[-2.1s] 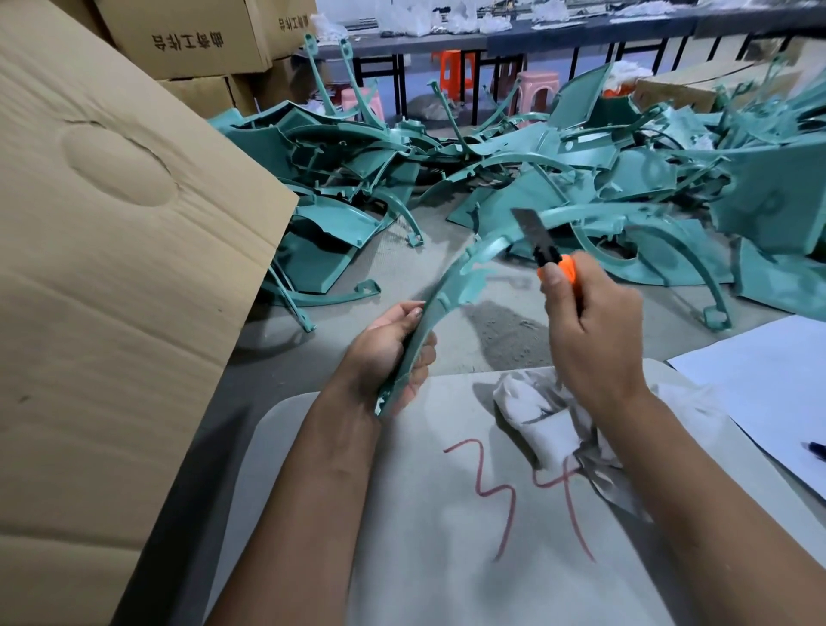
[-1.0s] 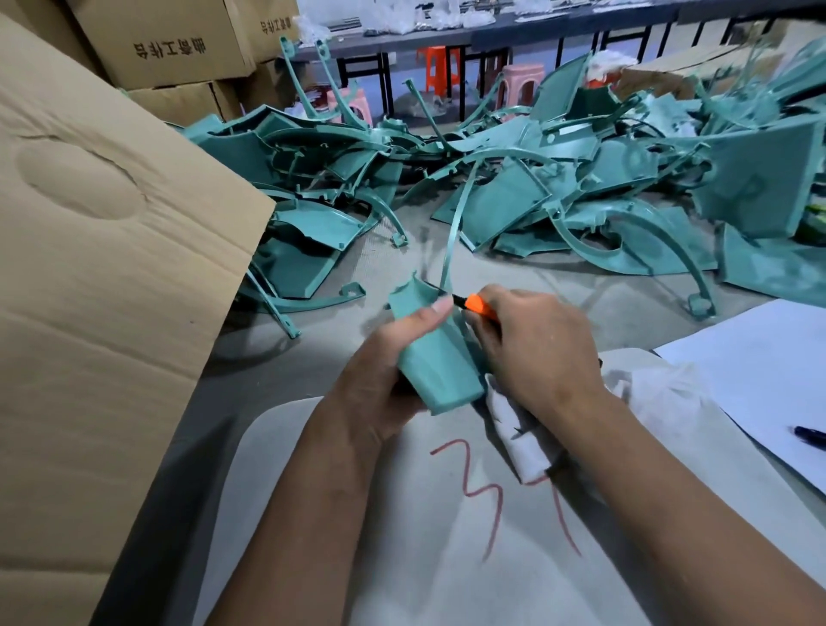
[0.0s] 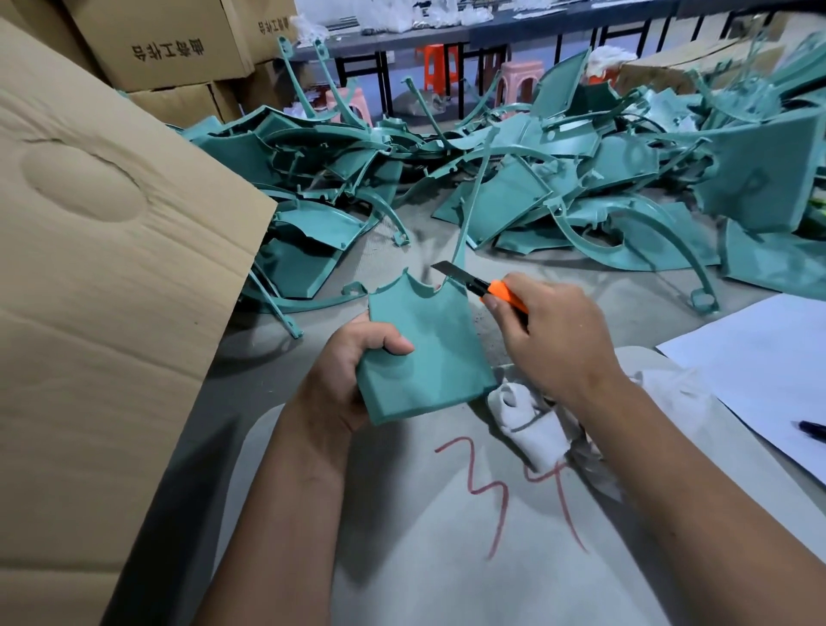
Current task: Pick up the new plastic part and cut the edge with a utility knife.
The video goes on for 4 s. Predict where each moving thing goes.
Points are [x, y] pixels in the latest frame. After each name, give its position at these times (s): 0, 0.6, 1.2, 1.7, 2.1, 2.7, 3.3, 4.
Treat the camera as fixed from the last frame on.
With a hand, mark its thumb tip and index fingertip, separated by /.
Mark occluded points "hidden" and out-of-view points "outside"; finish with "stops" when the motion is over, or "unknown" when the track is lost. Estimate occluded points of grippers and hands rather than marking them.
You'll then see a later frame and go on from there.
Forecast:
teal plastic part with curved arm: [429, 346] [405, 359] [401, 355] [390, 369] [400, 369] [397, 381] [441, 360] hidden
orange utility knife: [503, 296] [553, 264] [490, 305] [539, 275] [498, 304] [572, 258] [607, 269] [481, 296]
left hand: [411, 355]/[438, 324] [376, 367]/[413, 345] [376, 358]/[413, 336] [367, 371]/[406, 349] [378, 370]/[408, 352] [374, 380]/[407, 359] [400, 289]/[466, 334] unknown
right hand: [491, 290]/[512, 316] [543, 262]/[557, 290] [473, 305]/[502, 321] [522, 273]/[530, 301] [484, 304]/[500, 320] [548, 242]/[562, 280] [562, 243]/[575, 252] [471, 299]/[490, 315]

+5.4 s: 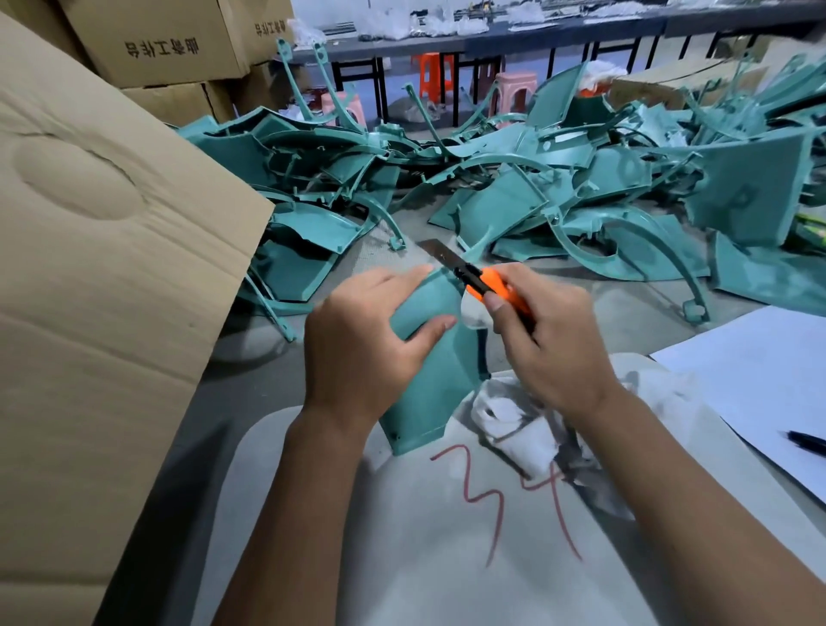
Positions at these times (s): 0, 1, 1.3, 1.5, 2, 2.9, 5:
teal plastic part with curved arm: [436, 355] [426, 277] [429, 269] [435, 276] [440, 288] [417, 305] [433, 259]
orange utility knife: [496, 288] [493, 287] [472, 304] [519, 271] [531, 263] [511, 271] [536, 280]
left hand: [448, 306]/[423, 267] [402, 296]/[395, 294] [406, 296]/[402, 314] [413, 299]/[399, 323] [418, 308]/[395, 331] [384, 314]/[390, 303] [435, 320]/[441, 303]
right hand: [492, 287]/[483, 279] [494, 292]/[498, 310] [471, 302]/[479, 320] [516, 274]/[525, 300] [528, 265]/[534, 291] [505, 273]/[512, 297] [485, 302]/[519, 307]

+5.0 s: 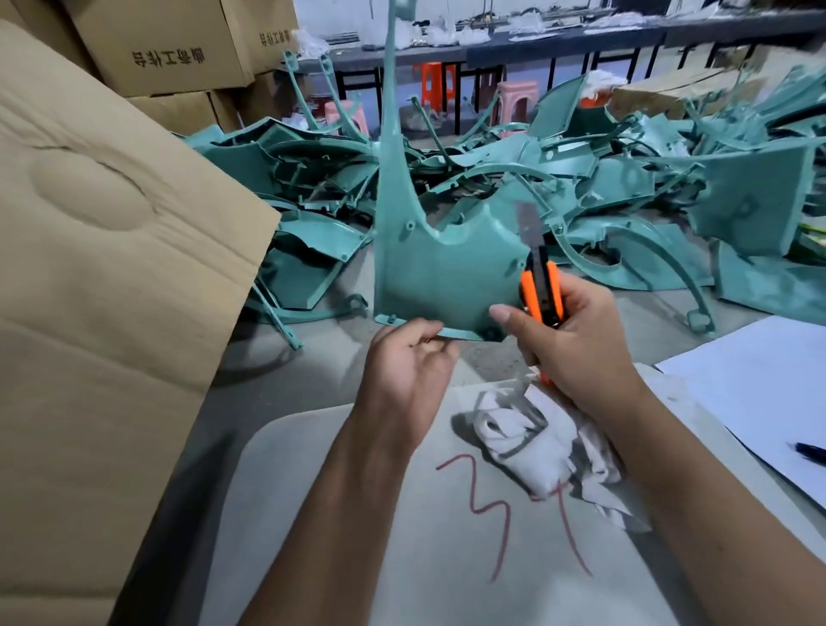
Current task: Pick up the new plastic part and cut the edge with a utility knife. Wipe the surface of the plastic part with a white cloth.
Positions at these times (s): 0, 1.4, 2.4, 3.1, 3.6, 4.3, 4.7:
teal plastic part with curved arm: [439, 268] [405, 265] [397, 268] [376, 303] [393, 318] [396, 321] [406, 327]
orange utility knife: [542, 290] [554, 284] [556, 289] [515, 326] [515, 329] [539, 318] [607, 357]
white cloth: [545, 439] [545, 439] [545, 439] [545, 439] [545, 439] [545, 439] [528, 393]
left hand: [440, 329]/[446, 312] [384, 288]/[383, 281] [363, 291]/[367, 274] [327, 297]/[352, 287] [345, 296]/[369, 291] [348, 302]/[372, 297] [367, 293]/[380, 291]
right hand: [491, 311]/[525, 317] [541, 280]/[552, 314] [552, 283]/[567, 313] [488, 320]/[517, 349] [488, 322]/[526, 355] [493, 340]/[560, 367] [530, 350]/[507, 347]

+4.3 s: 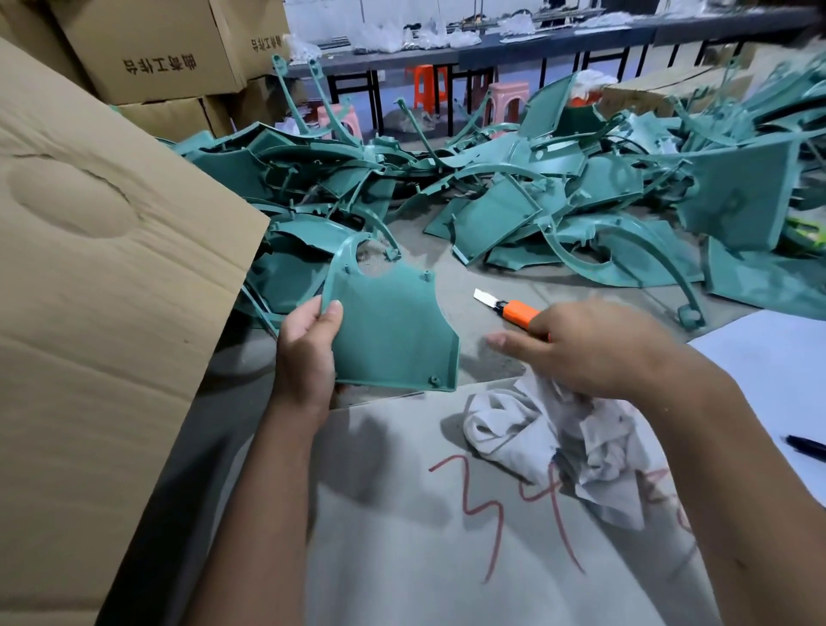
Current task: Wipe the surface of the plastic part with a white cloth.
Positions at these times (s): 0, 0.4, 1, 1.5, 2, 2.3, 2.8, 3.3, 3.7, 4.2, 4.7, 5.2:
teal plastic part with curved arm: [387, 323] [396, 328] [413, 314] [451, 287] [417, 295] [410, 271] [422, 258] [445, 274] [449, 249] [453, 253] [461, 299] [427, 294]
orange utility knife: [527, 316] [594, 354] stops
white cloth: [549, 436] [517, 390] [472, 331] [522, 296] [535, 291] [491, 306] [544, 307] [524, 291] [503, 307] [496, 319] [569, 274] [533, 283]
left hand: [338, 305]/[362, 299] [356, 295]/[371, 293] [394, 294]/[383, 291] [448, 316]/[441, 298] [402, 323]/[397, 297] [403, 298]/[392, 277] [425, 299]/[410, 277] [452, 307]/[446, 276] [433, 294]/[432, 282] [424, 294]/[431, 276] [432, 322]/[439, 309] [389, 288]/[404, 284]
right hand: [483, 339]/[551, 365] [521, 349]/[497, 346] [444, 340]/[444, 325] [504, 280]/[504, 316] [548, 252]/[523, 273] [472, 301]/[468, 309] [566, 264]/[555, 300] [500, 296]/[494, 294] [489, 300]/[473, 303] [469, 322]/[483, 340] [547, 279]/[552, 288] [505, 291]/[512, 302]

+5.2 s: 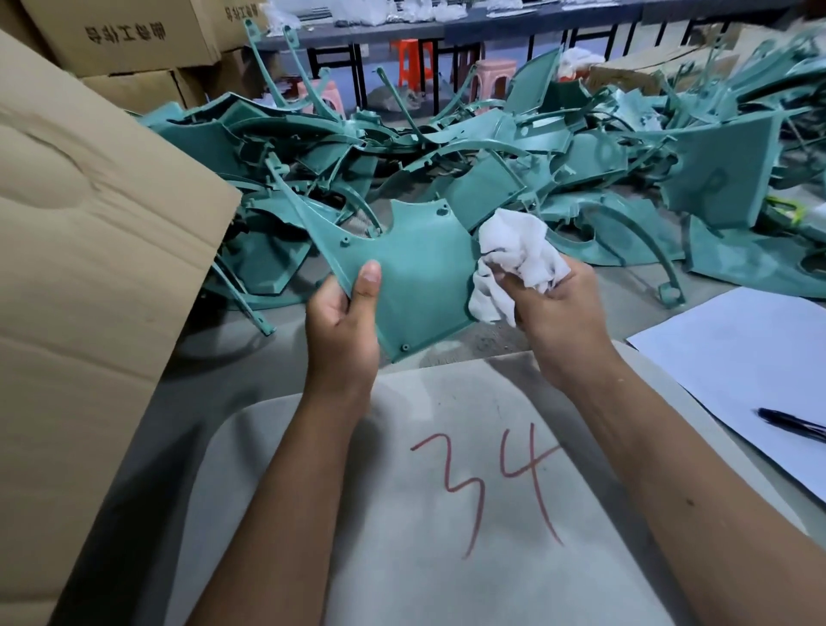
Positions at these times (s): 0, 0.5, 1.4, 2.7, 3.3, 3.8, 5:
teal plastic part with curved arm: [407, 274] [413, 310] [392, 264] [359, 282] [408, 295] [409, 319] [380, 308]
white cloth: [514, 261] [481, 281] [519, 256] [504, 269] [487, 274] [459, 294] [552, 245]
left hand: [367, 267]/[383, 264] [376, 268]/[377, 275] [376, 279]/[373, 260] [277, 274]/[306, 296] [346, 272]/[381, 311] [369, 267]/[383, 320] [316, 273]/[341, 322]
right hand: [486, 270]/[493, 281] [461, 294]/[466, 304] [518, 254]/[513, 275] [499, 245]/[501, 285] [457, 270]/[433, 261] [450, 290]/[450, 293] [572, 225]/[546, 234]

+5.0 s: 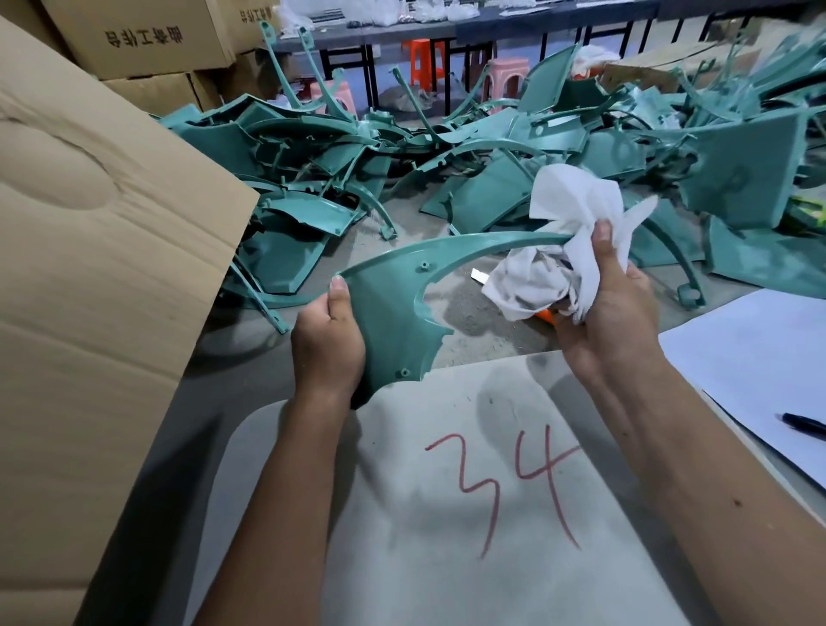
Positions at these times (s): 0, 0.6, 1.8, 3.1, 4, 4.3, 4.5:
teal plastic part with curved arm: [394, 307] [369, 295] [379, 285] [476, 280] [434, 370] [426, 374] [414, 375]
white cloth: [568, 245] [535, 242] [476, 273] [564, 233] [564, 232] [552, 225] [513, 252]
left hand: [331, 272]/[356, 321] [310, 281]/[342, 311] [298, 270]/[341, 301] [404, 262]/[456, 277] [398, 354]/[405, 355] [395, 354]/[401, 356] [387, 352]/[394, 352]
right hand: [589, 225]/[562, 234] [553, 229]/[537, 251] [473, 264]/[434, 300] [555, 235]/[538, 265] [572, 232]/[559, 245] [546, 236]/[526, 234] [522, 260]/[501, 231]

